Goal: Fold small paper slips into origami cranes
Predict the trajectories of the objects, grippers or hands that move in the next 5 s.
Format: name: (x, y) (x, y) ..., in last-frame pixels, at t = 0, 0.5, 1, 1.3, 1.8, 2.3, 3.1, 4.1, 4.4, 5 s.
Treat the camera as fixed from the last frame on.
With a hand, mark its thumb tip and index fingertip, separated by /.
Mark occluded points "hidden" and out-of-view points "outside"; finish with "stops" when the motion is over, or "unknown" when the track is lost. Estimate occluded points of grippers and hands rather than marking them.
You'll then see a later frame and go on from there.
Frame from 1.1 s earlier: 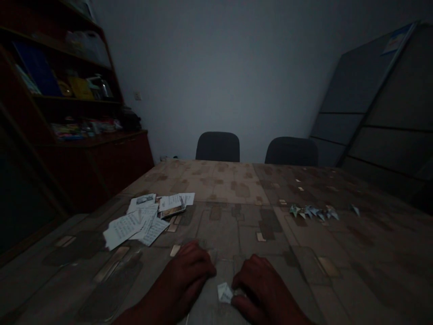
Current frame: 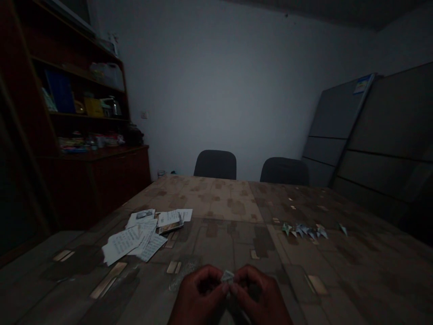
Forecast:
small folded white printed paper slip: (227, 279) (228, 303) (230, 295) (230, 295) (229, 293) (230, 292) (225, 298) (229, 313) (230, 312) (226, 311)
left hand: (231, 285)/(227, 287) (226, 302)/(223, 320) (221, 304)/(226, 300) (223, 313)/(226, 313) (224, 310)/(225, 315) (229, 303)/(225, 314) (224, 302)/(217, 300) (225, 311)/(226, 319) (224, 307)/(227, 314) (216, 310)/(219, 319)
right hand: (234, 286)/(234, 290) (230, 300)/(232, 309) (241, 302)/(239, 310) (241, 304)/(237, 310) (237, 303)/(235, 309) (236, 304)/(239, 307) (234, 306)/(230, 310) (237, 310)/(238, 317) (238, 311)/(236, 315) (240, 304)/(235, 314)

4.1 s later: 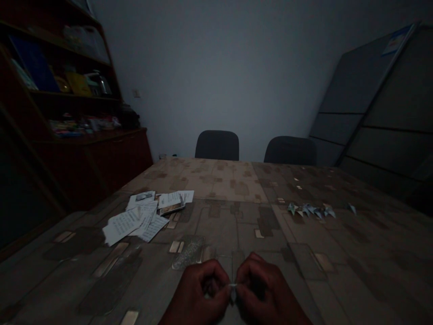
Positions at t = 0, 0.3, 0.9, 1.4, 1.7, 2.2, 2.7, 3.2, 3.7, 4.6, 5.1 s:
small folded white printed paper slip: (233, 291) (233, 288) (230, 287) (231, 296) (232, 291) (232, 290) (233, 292) (232, 291) (231, 293) (228, 278) (233, 286)
left hand: (229, 288)/(229, 296) (228, 284)/(231, 291) (219, 287)/(223, 295) (221, 293)/(224, 302) (224, 289)/(225, 295) (224, 288)/(227, 295) (226, 290)/(227, 301) (226, 290)/(226, 297) (222, 292)/(221, 300) (223, 276)/(219, 280) (231, 291)/(228, 296)
right hand: (241, 288)/(242, 294) (242, 288)/(240, 292) (244, 281)/(239, 290) (246, 292)/(241, 298) (246, 288)/(242, 293) (242, 287)/(239, 291) (236, 284)/(238, 293) (237, 283)/(238, 291) (240, 289)/(237, 293) (242, 265)/(243, 282) (239, 279)/(242, 289)

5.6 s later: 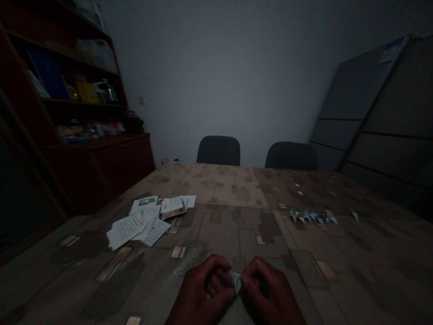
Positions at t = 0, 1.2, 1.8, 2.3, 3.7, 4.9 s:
small folded white printed paper slip: (236, 282) (235, 282) (233, 289) (232, 290) (240, 288) (238, 289)
left hand: (229, 295)/(232, 278) (242, 286)/(235, 277) (232, 275)/(230, 284) (234, 271)/(231, 285) (235, 296)/(235, 299) (240, 286)/(231, 289)
right hand: (244, 276)/(246, 291) (242, 285)/(235, 278) (242, 276)/(240, 287) (239, 282)/(238, 290) (236, 280)/(241, 282) (240, 279)/(239, 291)

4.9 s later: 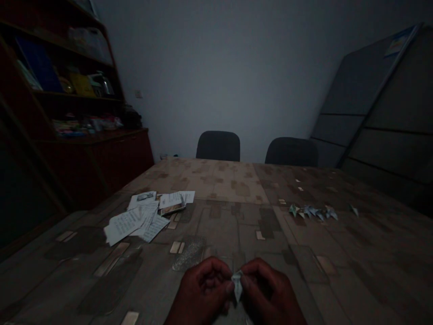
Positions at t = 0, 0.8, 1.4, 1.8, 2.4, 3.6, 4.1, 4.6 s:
small folded white printed paper slip: (237, 284) (235, 278) (233, 276) (235, 278) (233, 280) (232, 278) stops
left hand: (239, 282)/(229, 284) (235, 272)/(227, 275) (231, 275)/(228, 272) (233, 282)/(232, 286) (237, 279)/(231, 277) (234, 287)/(234, 271) (232, 283)/(229, 279) (233, 281)/(232, 269)
right hand: (239, 275)/(238, 287) (237, 277)/(235, 283) (238, 276)/(239, 289) (238, 276)/(240, 289) (241, 283)/(235, 280) (242, 286)/(233, 273) (239, 284)/(231, 274) (242, 282)/(232, 269)

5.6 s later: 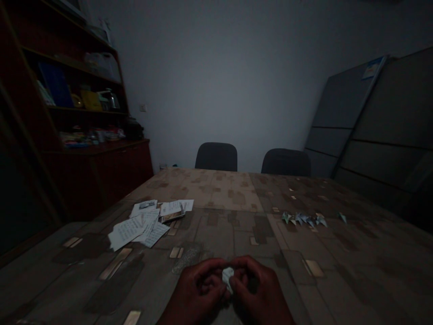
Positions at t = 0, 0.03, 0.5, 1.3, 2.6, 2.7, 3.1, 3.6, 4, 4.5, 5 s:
left hand: (224, 288)/(229, 268) (224, 288)/(229, 268) (219, 282)/(226, 269) (216, 275)/(224, 272) (220, 272)/(225, 271) (220, 274)/(225, 270) (223, 278)/(228, 266) (221, 276)/(226, 274) (217, 280)/(225, 271) stops
right hand: (236, 281)/(228, 271) (236, 280)/(228, 271) (233, 281)/(226, 268) (231, 278)/(225, 275) (229, 275)/(228, 268) (229, 272)/(229, 267) (233, 280)/(229, 269) (235, 280)/(228, 274) (234, 280)/(227, 277) (234, 280)/(227, 279) (234, 280)/(228, 284)

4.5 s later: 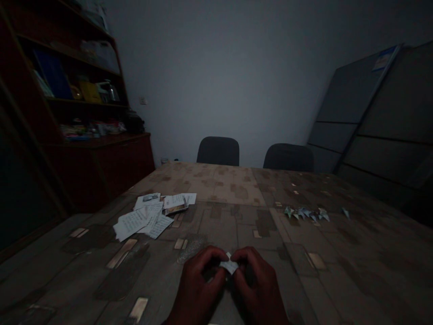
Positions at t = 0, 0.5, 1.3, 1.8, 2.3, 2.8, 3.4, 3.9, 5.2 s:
small folded white printed paper slip: (229, 265) (228, 267) (229, 270) (228, 275) (230, 274) (230, 283) (235, 281) (235, 281) (235, 285)
left hand: (222, 269)/(229, 265) (224, 271)/(226, 261) (225, 278)/(230, 254) (223, 286)/(232, 254) (226, 289)/(230, 255) (226, 294)/(230, 258) (233, 278)/(234, 273) (233, 287)/(234, 272) (229, 281)/(232, 259)
right hand: (238, 270)/(232, 270) (238, 271)/(233, 274) (238, 272)/(229, 275) (237, 276)/(227, 276) (241, 280)/(230, 276) (237, 284)/(229, 284) (243, 283)/(235, 280) stops

